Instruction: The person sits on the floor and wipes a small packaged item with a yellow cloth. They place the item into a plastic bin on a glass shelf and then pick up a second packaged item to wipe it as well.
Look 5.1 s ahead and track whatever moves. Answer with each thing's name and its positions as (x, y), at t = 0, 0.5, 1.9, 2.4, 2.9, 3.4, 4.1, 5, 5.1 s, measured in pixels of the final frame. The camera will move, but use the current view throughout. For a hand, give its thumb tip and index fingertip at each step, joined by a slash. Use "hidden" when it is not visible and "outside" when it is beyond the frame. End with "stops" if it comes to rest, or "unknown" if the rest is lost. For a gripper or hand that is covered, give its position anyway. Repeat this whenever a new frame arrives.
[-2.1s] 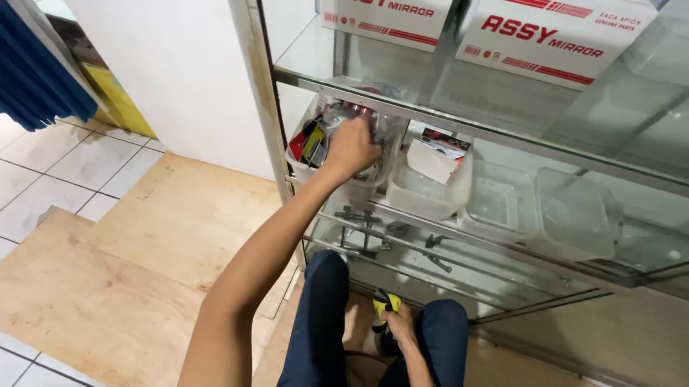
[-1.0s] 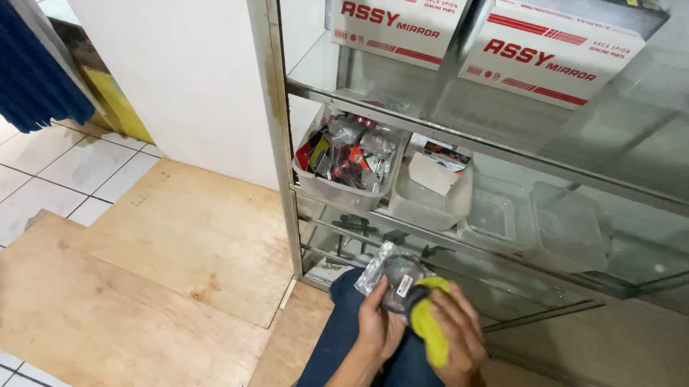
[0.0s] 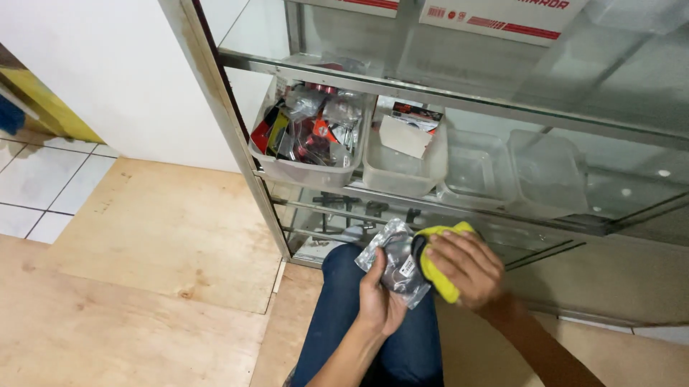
black ring part in clear plastic bag: (396, 262) (397, 250) (383, 242) (391, 261) (377, 250) (377, 238) (378, 233) (385, 249) (387, 250)
yellow cloth with black trim: (441, 260) (404, 294) (401, 277) (425, 234) (413, 262) (399, 277) (399, 274) (426, 238) (438, 218)
left hand: (375, 250)/(405, 244) (351, 248)/(407, 236) (362, 248)/(400, 239) (366, 246)/(394, 238) (362, 242)/(395, 234) (355, 237)/(390, 228) (354, 237)/(392, 230) (352, 240)/(387, 224) (352, 240)/(388, 222)
right hand: (441, 273)/(427, 253) (407, 313)/(386, 295) (411, 290)/(385, 272) (443, 254)/(418, 217) (411, 274)/(395, 260) (402, 283)/(387, 272) (399, 289)/(380, 279) (430, 246)/(413, 230) (449, 229)/(453, 195)

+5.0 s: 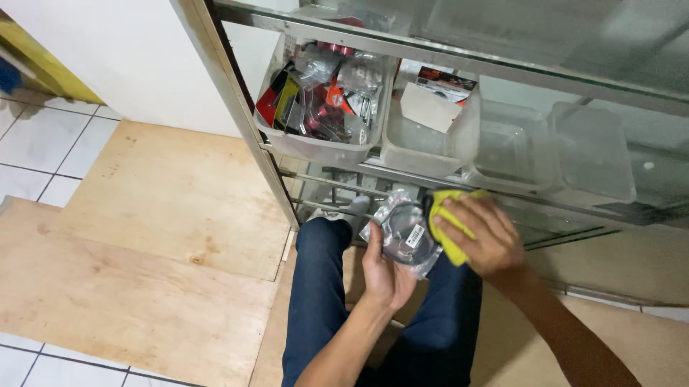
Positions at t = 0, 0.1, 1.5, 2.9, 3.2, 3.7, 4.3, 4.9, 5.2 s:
black ring part in clear plastic bag: (405, 233) (407, 235) (413, 242) (386, 221) (387, 214) (398, 235) (393, 231) (390, 229) (385, 217)
yellow cloth with black trim: (452, 224) (468, 202) (452, 203) (440, 236) (395, 245) (419, 224) (429, 225) (434, 224) (390, 266)
left hand: (369, 223)/(407, 206) (369, 223)/(409, 204) (363, 228)/(411, 209) (350, 216)/(392, 194) (345, 226)/(395, 201) (361, 226)/(409, 206) (363, 222)/(397, 203) (351, 223)/(390, 200) (343, 217)/(378, 193)
right hand: (455, 232)/(438, 214) (479, 214)/(488, 176) (466, 219)/(447, 189) (439, 262)/(431, 216) (415, 266)/(391, 228) (432, 250)/(422, 199) (431, 254)/(420, 210) (435, 247)/(428, 207) (411, 288)/(380, 253)

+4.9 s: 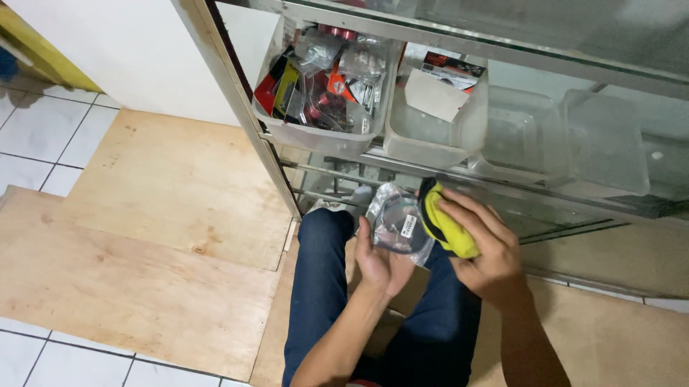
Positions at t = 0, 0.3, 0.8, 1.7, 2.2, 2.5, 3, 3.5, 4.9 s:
black ring part in clear plastic bag: (398, 224) (393, 212) (387, 217) (387, 213) (393, 203) (390, 207) (395, 214) (383, 204) (401, 203)
yellow cloth with black trim: (446, 220) (397, 262) (408, 225) (401, 270) (399, 246) (431, 254) (398, 264) (388, 229) (392, 243)
left hand: (358, 216)/(398, 194) (350, 210)/(387, 186) (369, 216)/(407, 196) (345, 207)/(381, 184) (356, 206)/(395, 184) (344, 206)/(385, 177) (347, 215)/(389, 191) (342, 223)/(398, 194) (349, 215)/(394, 185)
right hand: (445, 244)/(440, 203) (418, 284)/(388, 249) (425, 251)/(404, 212) (407, 277)/(393, 251) (410, 261)/(395, 232) (435, 274)/(417, 244) (414, 277)/(393, 244) (407, 252)/(388, 213) (397, 265)/(381, 233)

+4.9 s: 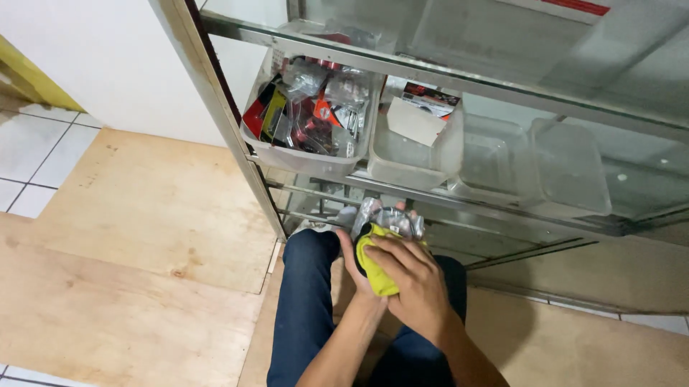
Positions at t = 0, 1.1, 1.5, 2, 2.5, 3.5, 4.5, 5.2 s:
black ring part in clear plastic bag: (388, 220) (384, 232) (377, 226) (386, 226) (382, 219) (390, 238) (386, 229) (391, 243)
yellow cloth with black trim: (379, 259) (430, 234) (408, 291) (395, 277) (403, 252) (435, 367) (406, 254) (401, 302)
left hand: (337, 232)/(380, 202) (346, 226)/(383, 198) (336, 221)/(375, 194) (351, 225)/(388, 203) (348, 224)/(397, 200) (355, 228)/(387, 207) (364, 237)/(400, 219) (352, 233)/(391, 216)
right hand: (384, 281)/(368, 249) (427, 251)/(429, 217) (418, 307)/(396, 274) (406, 286)/(390, 256) (416, 268)/(400, 232) outside/(439, 362) (414, 279)/(403, 250) (420, 316)/(401, 292)

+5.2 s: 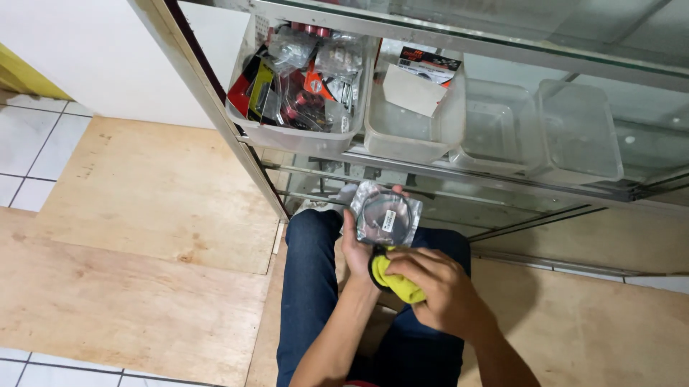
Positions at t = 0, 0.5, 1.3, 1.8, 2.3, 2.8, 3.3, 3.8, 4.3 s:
black ring part in clear plastic bag: (384, 216) (375, 218) (382, 221) (423, 221) (404, 214) (397, 197) (407, 200) (398, 202) (394, 205)
yellow cloth with black trim: (396, 275) (400, 233) (429, 260) (459, 235) (448, 236) (409, 234) (422, 236) (409, 218) (423, 205)
left hand: (344, 208)/(384, 187) (354, 220)/(384, 193) (348, 215)/(388, 194) (465, 278)/(428, 200) (389, 213)/(404, 207) (370, 199)/(392, 179) (377, 201)/(400, 175) (368, 198)/(396, 172) (360, 193)/(390, 167)
right hand: (416, 287)/(395, 265) (415, 254)/(401, 229) (429, 283)/(423, 252) (442, 254)/(435, 220) (445, 244)/(446, 219) (418, 247)/(403, 222) (429, 249)/(415, 218) (427, 239)/(410, 203) (427, 230)/(415, 190)

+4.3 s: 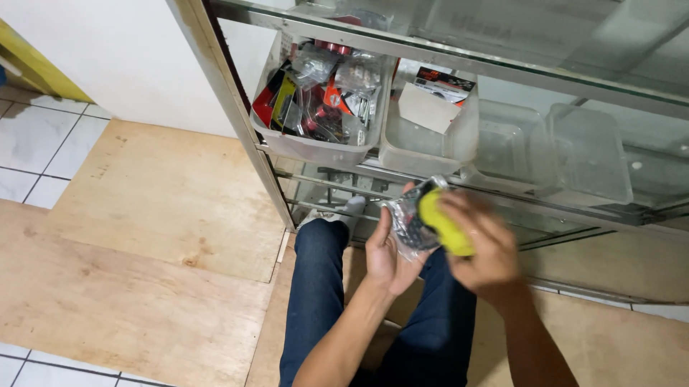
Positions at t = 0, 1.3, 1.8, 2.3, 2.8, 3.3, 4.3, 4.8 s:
black ring part in clear plastic bag: (412, 219) (426, 210) (406, 236) (416, 234) (400, 212) (399, 213) (404, 235) (390, 218)
yellow cloth with black trim: (444, 220) (408, 240) (431, 220) (453, 219) (432, 256) (400, 261) (428, 209) (431, 238)
left hand: (381, 205)/(410, 182) (381, 226)/(413, 211) (399, 230)/(409, 199) (387, 220)/(410, 196) (345, 219)/(384, 187) (349, 220)/(386, 195) (362, 227)/(401, 196) (350, 224)/(387, 203)
right hand: (445, 245)/(438, 205) (423, 267)/(403, 226) (446, 243)/(428, 202) (462, 243)/(449, 198) (444, 274)/(428, 240) (418, 280)/(396, 239) (442, 235)/(430, 189) (435, 264)/(418, 223)

